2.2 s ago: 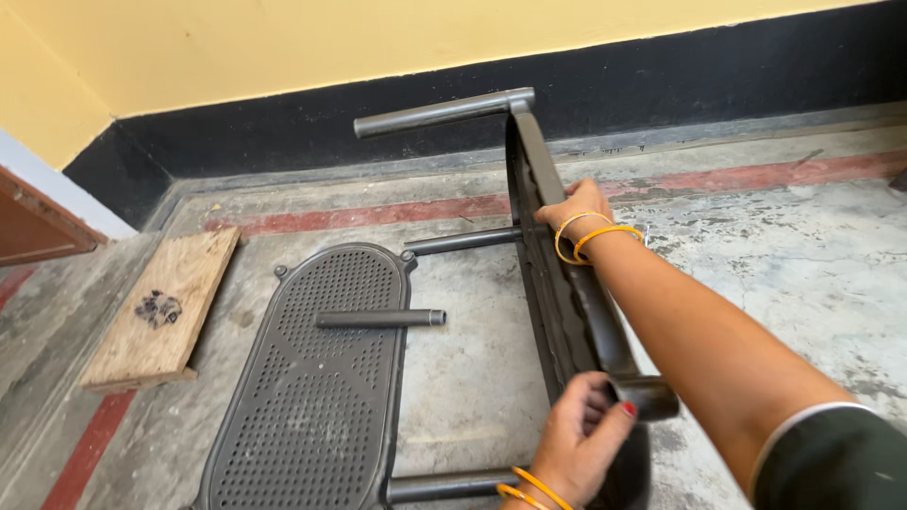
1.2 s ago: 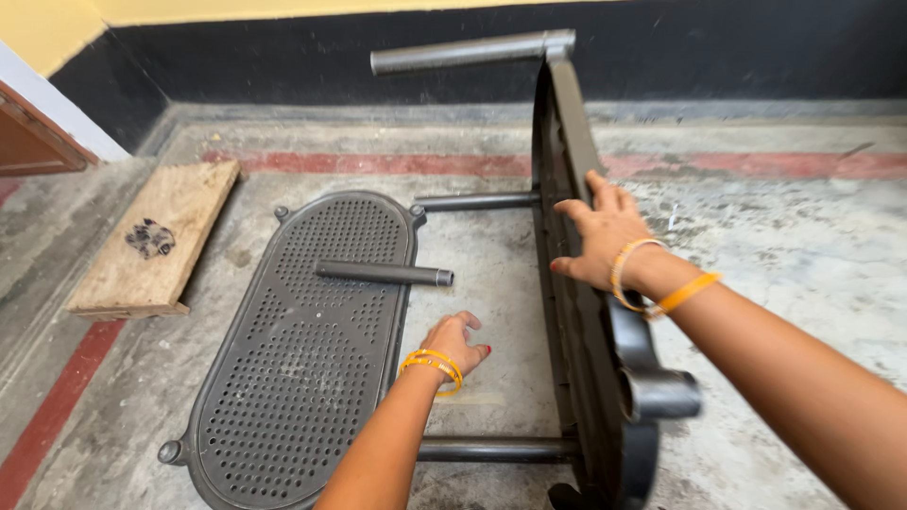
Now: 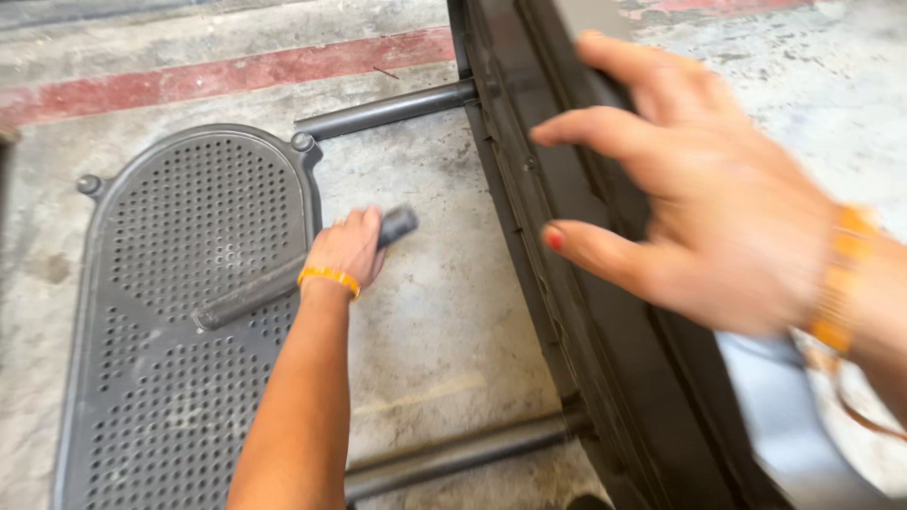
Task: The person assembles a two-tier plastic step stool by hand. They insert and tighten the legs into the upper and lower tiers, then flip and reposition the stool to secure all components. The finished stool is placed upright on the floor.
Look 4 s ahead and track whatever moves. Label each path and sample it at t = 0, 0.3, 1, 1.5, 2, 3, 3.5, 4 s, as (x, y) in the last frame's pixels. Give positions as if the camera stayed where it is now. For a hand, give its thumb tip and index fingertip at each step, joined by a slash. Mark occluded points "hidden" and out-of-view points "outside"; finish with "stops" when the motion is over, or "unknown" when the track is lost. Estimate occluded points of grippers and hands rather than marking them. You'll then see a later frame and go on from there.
grey oval stool top with legs: (595, 241) (632, 286) (844, 368) (875, 365) (716, 255) (781, 284) (807, 300) (873, 313)
grey tubular stool leg: (305, 271) (304, 306) outside outside outside outside outside outside
left hand: (377, 252)/(369, 225) (444, 279)/(470, 244) outside/(636, 424) outside outside outside/(557, 471) outside/(583, 476) outside/(482, 500)
right hand: (558, 242)/(544, 136) (577, 236)/(578, 145) outside/(683, 416) outside/(667, 491) (841, 357)/(780, 340) outside/(814, 417) outside/(711, 495) outside/(733, 479)

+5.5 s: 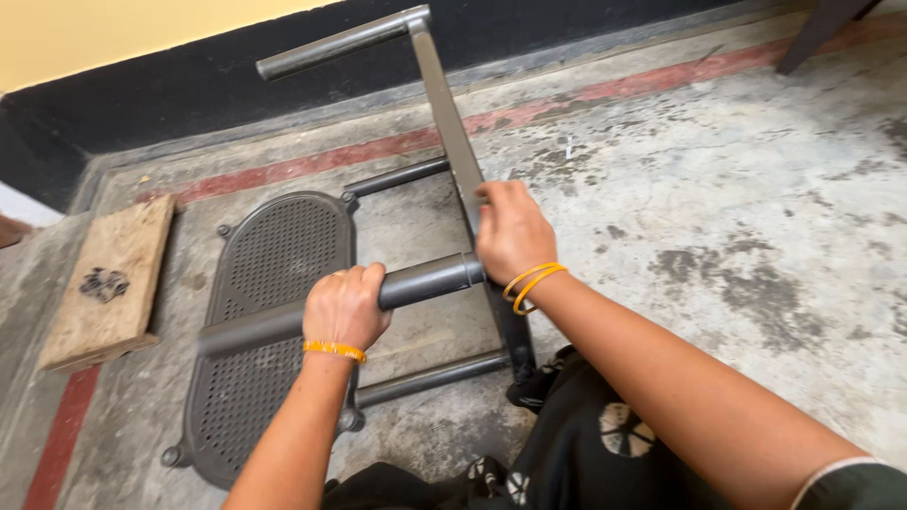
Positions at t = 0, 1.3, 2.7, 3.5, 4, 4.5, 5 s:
left hand: (380, 293)/(374, 276) (342, 320)/(331, 304) (360, 332)/(347, 296) (377, 328)/(365, 298) (366, 306)/(364, 283) (382, 314)/(384, 284) (372, 317)/(380, 281)
right hand: (484, 205)/(480, 188) (409, 325)/(403, 288) (403, 287)/(400, 285) (404, 285)/(402, 281) (421, 283)/(411, 274) (474, 180)/(454, 157) (530, 173)/(505, 150)

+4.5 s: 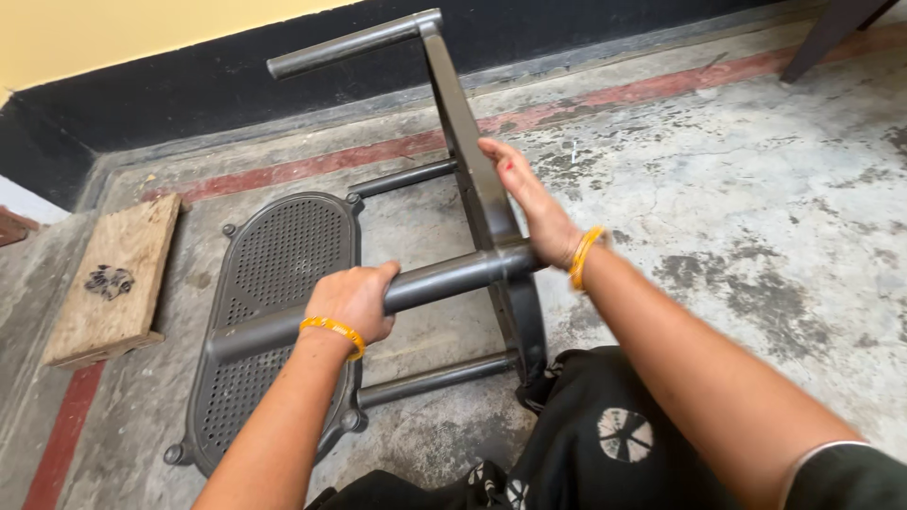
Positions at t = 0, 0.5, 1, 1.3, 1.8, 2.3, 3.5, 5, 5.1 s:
grey tubular stool leg: (354, 302) (334, 298) (339, 308) (348, 310) (343, 307) (344, 309) (348, 305) (347, 309) (341, 309)
left hand: (385, 312)/(387, 283) (374, 315)/(382, 279) (376, 316)/(376, 286) (359, 345)/(351, 314) (367, 324)/(353, 295) (366, 326)/(363, 295) (358, 335)/(348, 298) (295, 294)/(295, 298) (291, 292)/(294, 298)
right hand: (478, 178)/(458, 155) (534, 171)/(508, 149) (420, 334)/(412, 288) (409, 322)/(392, 294) (397, 289)/(393, 284) (413, 298)/(402, 286) (405, 290)/(398, 284) (421, 316)/(403, 290) (413, 295)/(396, 278)

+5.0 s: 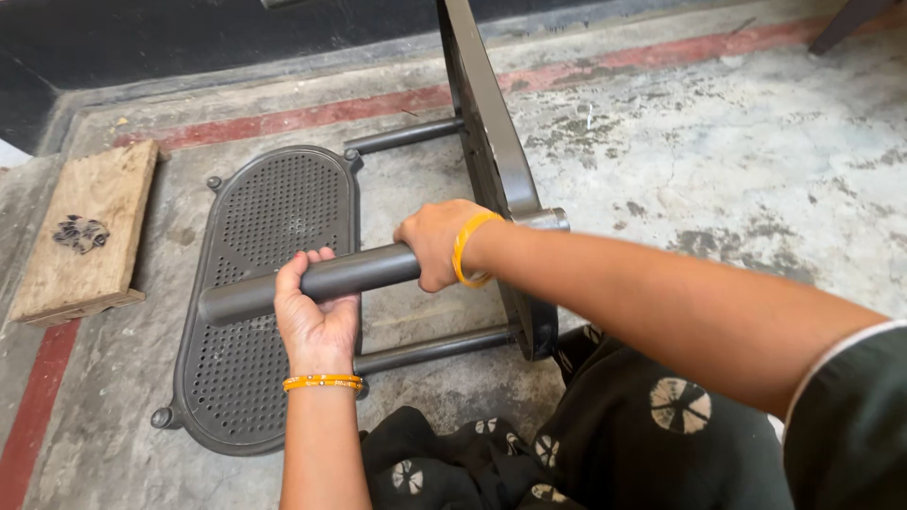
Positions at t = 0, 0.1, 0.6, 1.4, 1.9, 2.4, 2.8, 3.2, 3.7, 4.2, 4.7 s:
left hand: (299, 252)/(299, 256) (295, 249)/(298, 256) (302, 248)/(299, 255) (313, 255)/(307, 258) (306, 246)/(306, 251) (315, 248)/(313, 252) (313, 248)/(311, 252) (314, 254)/(313, 256) (314, 253)/(314, 256) (323, 254)/(320, 257) (328, 252)/(322, 255)
right hand: (434, 283)/(414, 253) (426, 260)/(410, 240) (427, 300)/(430, 283) (427, 305)/(420, 275) (412, 249)/(402, 240) (414, 304)/(420, 279) (419, 272)/(408, 244) (429, 290)/(414, 254) (423, 257)/(413, 244) (424, 304)/(421, 277) (418, 283)/(403, 243)

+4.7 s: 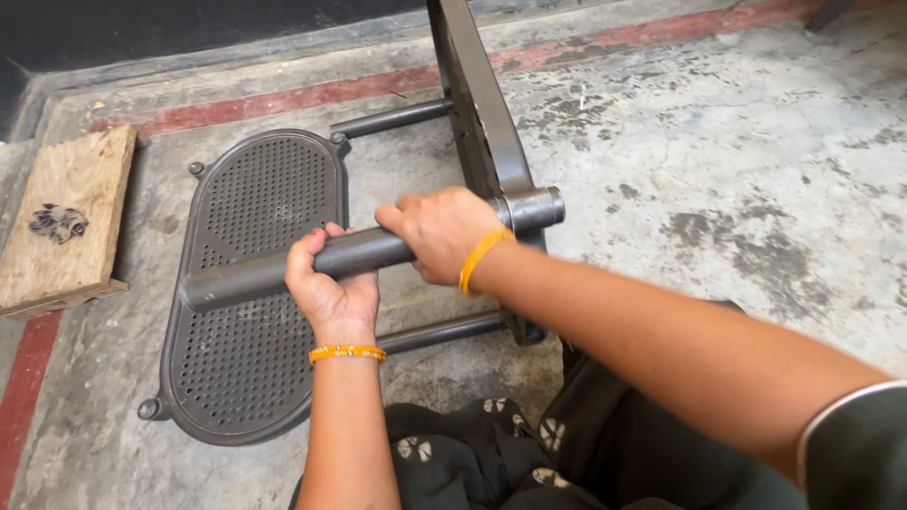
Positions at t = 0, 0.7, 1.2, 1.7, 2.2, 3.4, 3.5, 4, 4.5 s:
grey oval stool top with legs: (485, 127) (483, 122) (481, 116) (476, 111) (488, 112) (493, 110) (482, 108) (493, 118) (489, 116)
grey tubular stool leg: (344, 255) (338, 255) (340, 250) (330, 259) (384, 236) (346, 249) (331, 262) (425, 231) (342, 245)
left hand: (314, 229)/(308, 232) (486, 292)/(461, 270) (434, 279)/(421, 267) (417, 232)/(415, 207) (441, 260)/(438, 244) (453, 248)/(452, 210) (448, 242)/(448, 210) (470, 263)/(457, 246) (457, 239)/(452, 207)
right hand: (408, 259)/(392, 218) (524, 178)/(505, 135) (520, 178)/(493, 145) (515, 177)/(497, 137) (520, 177)/(499, 135) (517, 178)/(498, 138) stops

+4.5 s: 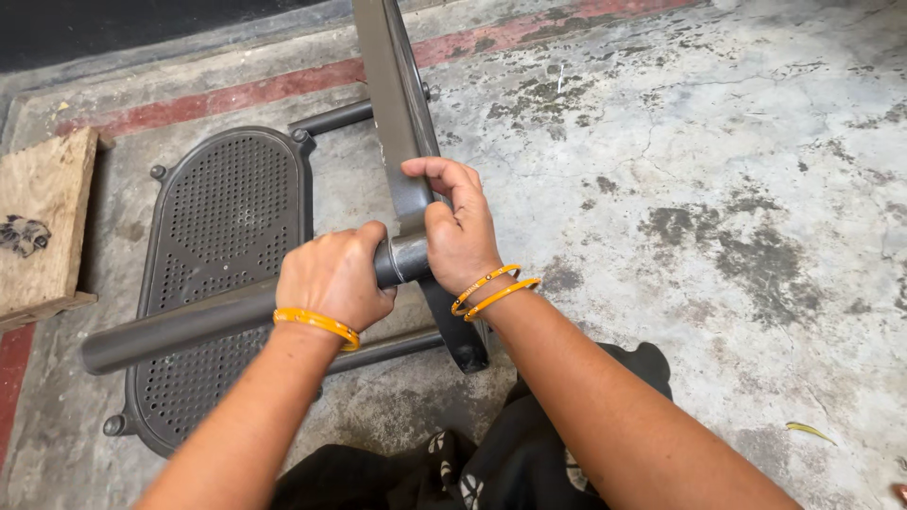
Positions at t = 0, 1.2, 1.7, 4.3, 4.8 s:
grey oval stool top with legs: (408, 149) (379, 167) (419, 151) hidden (454, 141)
grey tubular stool leg: (244, 307) (259, 310) (291, 309) (322, 297) (322, 297)
grey perforated oval shelf: (224, 283) (224, 283) (224, 283) (207, 285) (169, 310)
left hand: (383, 285)/(375, 251) (246, 390)/(190, 333) (209, 361)/(187, 332) (335, 373)/(332, 389) (576, 346)/(503, 248)
right hand: (442, 212)/(413, 171) (431, 236)/(468, 190) (429, 166)/(453, 144) unknown

